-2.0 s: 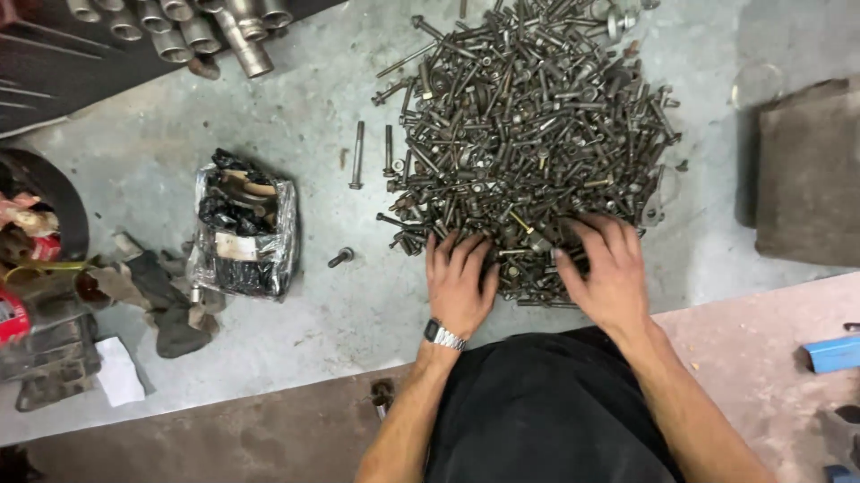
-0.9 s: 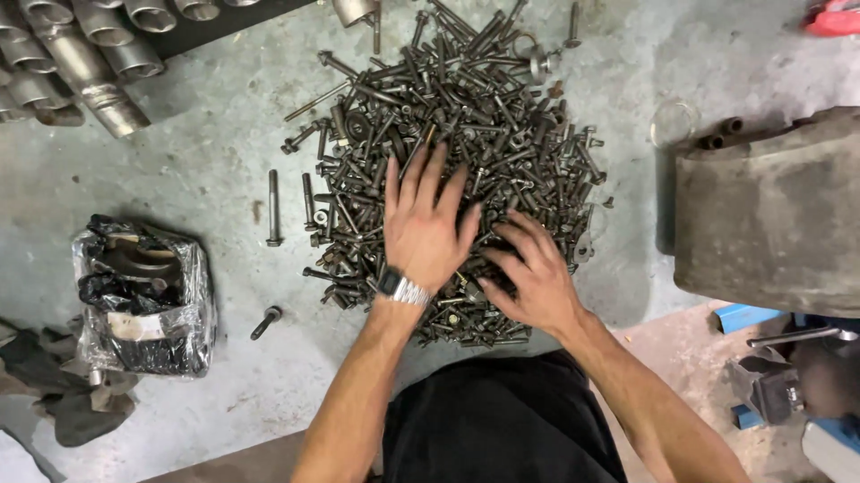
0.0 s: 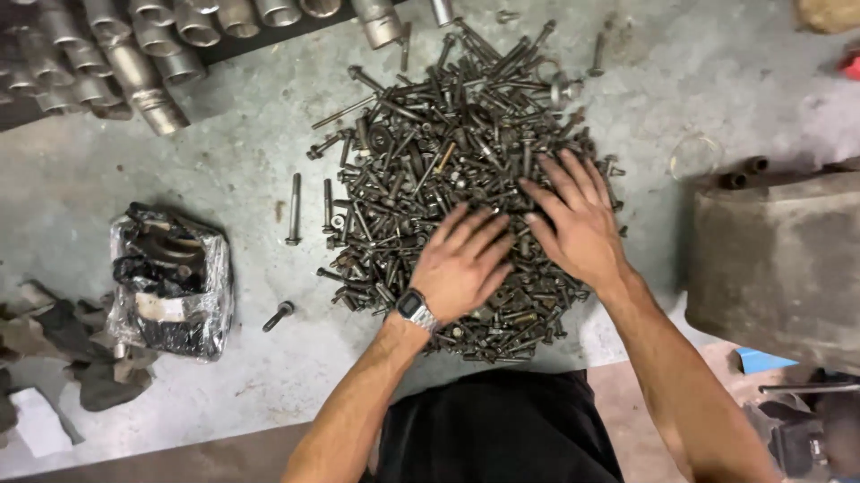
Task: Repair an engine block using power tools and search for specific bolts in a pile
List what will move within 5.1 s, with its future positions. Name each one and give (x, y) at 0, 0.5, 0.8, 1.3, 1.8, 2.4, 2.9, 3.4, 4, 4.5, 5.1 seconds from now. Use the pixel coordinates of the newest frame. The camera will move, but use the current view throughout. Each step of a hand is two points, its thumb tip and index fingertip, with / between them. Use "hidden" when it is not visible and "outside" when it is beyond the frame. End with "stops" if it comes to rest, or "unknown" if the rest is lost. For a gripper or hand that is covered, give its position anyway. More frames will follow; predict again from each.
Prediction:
pile of mixed bolts: (464, 195) (464, 200) (461, 202) (450, 216) (448, 226) (434, 229) (417, 238) (442, 246) (452, 253) (448, 259) (452, 252)
left hand: (508, 260)/(512, 223) (423, 179)/(391, 130) (383, 174)/(361, 132) (397, 249)/(375, 211) (363, 288)/(343, 261) (397, 328)/(382, 294) (347, 335)/(338, 317) (440, 330)/(428, 284) (373, 339)/(357, 313) (406, 349)/(399, 331) (446, 326)/(446, 305)
right hand: (526, 209)/(522, 179) (453, 246)/(454, 199) (490, 247)/(508, 208) (470, 309)/(475, 273) (454, 313)/(476, 247) (460, 346)/(486, 302) (457, 338)/(490, 285) (461, 372)/(491, 337) (471, 366)/(502, 341) stops

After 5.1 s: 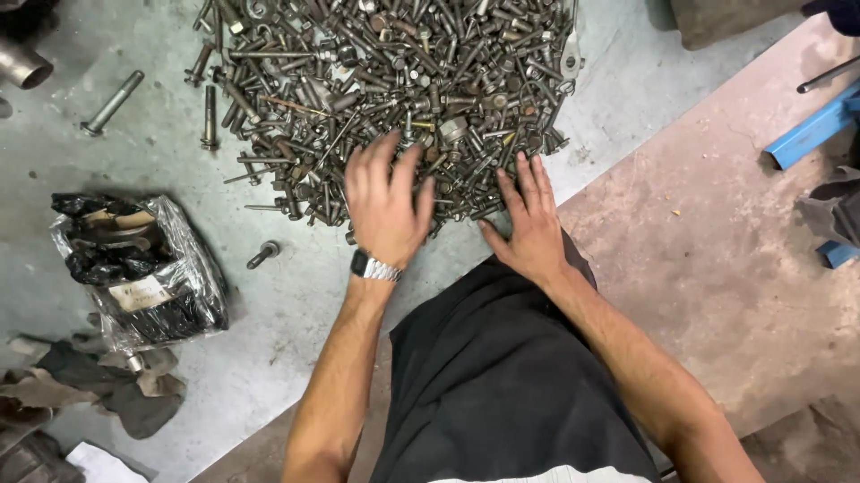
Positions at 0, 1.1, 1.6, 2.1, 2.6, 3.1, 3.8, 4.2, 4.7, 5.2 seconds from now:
pile of mixed bolts: (396, 87) (405, 50) (404, 39) (410, 66) (401, 77) (386, 55) (386, 23) (399, 15) (413, 4) (406, 28)
left hand: (426, 171)/(414, 143) (522, 110)/(529, 58) (478, 156)/(472, 119) (418, 168)/(410, 144) (402, 159)/(379, 122) (414, 77)/(394, 31) (410, 14)/outside (393, 70)/(386, 34) outside (448, 70)/(439, 19)
right hand: (479, 221)/(498, 171) (543, 141)/(569, 72) (502, 137)/(489, 78) (529, 176)/(516, 146) (498, 199)/(497, 156) (432, 92)/(446, 24) (421, 140)/(397, 117) (543, 17)/outside (547, 47)/outside (605, 29)/outside

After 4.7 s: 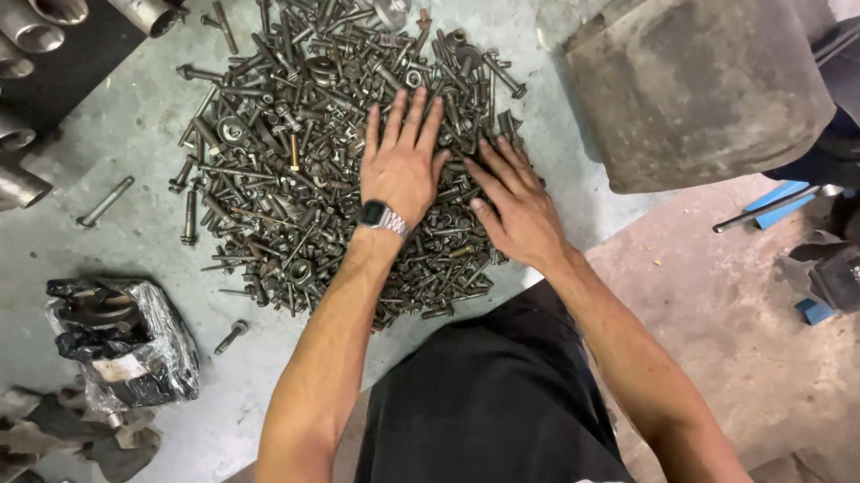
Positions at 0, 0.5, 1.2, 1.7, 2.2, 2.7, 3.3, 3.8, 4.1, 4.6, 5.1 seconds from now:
pile of mixed bolts: (356, 161) (354, 169) (355, 258) stops
short dark flange bolt: (231, 335) (231, 335) (231, 335) (231, 335) (231, 335) (342, 371) (258, 367) (209, 348) stops
longer dark steel bolt: hidden hidden (417, 297) (363, 367) (376, 348) (351, 363) (394, 346) (449, 310) hidden hidden hidden
stubby silver bolt: hidden hidden hidden (358, 310) (358, 310) (358, 310) (358, 310) (358, 310) (358, 310) (332, 344) (329, 372)
left hand: (452, 149)/(442, 97) (392, 203)/(385, 162) (356, 349)/(360, 331) (328, 385)/(333, 368) (233, 359)/(204, 360) (325, 390)/(322, 360) (262, 369)/(249, 360) (218, 352)/(193, 351) (319, 359)/(311, 348) (344, 349)/(329, 339) (339, 363)/(327, 355)
right hand: (473, 199)/(476, 154) (530, 178)/(537, 154) (430, 294)/(418, 302) (378, 372)/(363, 383) (387, 365)/(384, 358) (363, 376)/(357, 367) (401, 357)/(400, 350) (450, 320)/(448, 309) (438, 341)/(449, 337) (435, 330)/(448, 329) (437, 338)/(449, 334)

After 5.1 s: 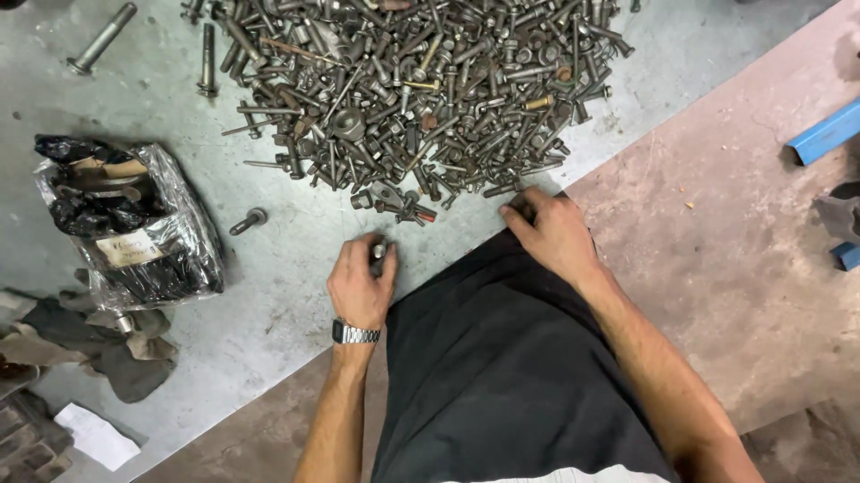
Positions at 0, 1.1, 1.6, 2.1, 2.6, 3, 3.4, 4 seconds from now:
pile of mixed bolts: (423, 87) (423, 50) (413, 46) (412, 29) (405, 15) (409, 13) (409, 13) (438, 16)
stubby silver bolt: (379, 255) hidden (387, 228) stops
left hand: (391, 244)/(377, 234) (406, 137)/(391, 94) (407, 75)/(371, 10) (446, 60)/outside (437, 18)/outside (454, 83)/(431, 26) (475, 121)/(430, 75) (420, 13)/outside
right hand: (505, 212)/(517, 211) (503, 210)/(513, 216) (502, 200)/(522, 219) (499, 199)/(520, 218) (500, 200)/(528, 222) (494, 204)/(517, 217) (498, 199)/(518, 216) (534, 199)/(543, 200)

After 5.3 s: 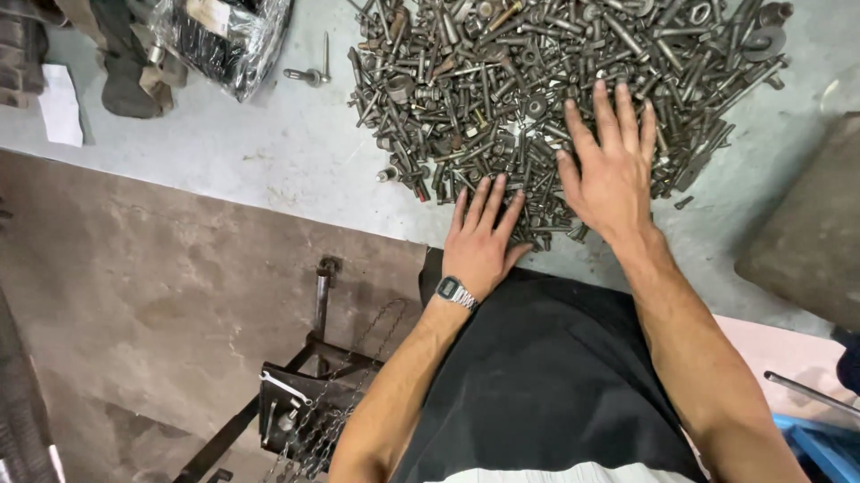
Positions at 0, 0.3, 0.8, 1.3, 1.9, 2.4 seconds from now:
pile of mixed bolts: (551, 94) (551, 101) (540, 116) (531, 120) (528, 97) (533, 86)
left hand: (534, 245)/(524, 192) (548, 233)/(531, 172) (506, 191)/(499, 147) (519, 249)/(483, 201) (515, 250)/(481, 218) (533, 238)/(504, 241)
right hand: (562, 152)/(566, 106) (601, 210)/(613, 176) (610, 251)/(637, 244) (597, 236)/(613, 229) (582, 236)/(603, 241) (554, 238)/(562, 237)

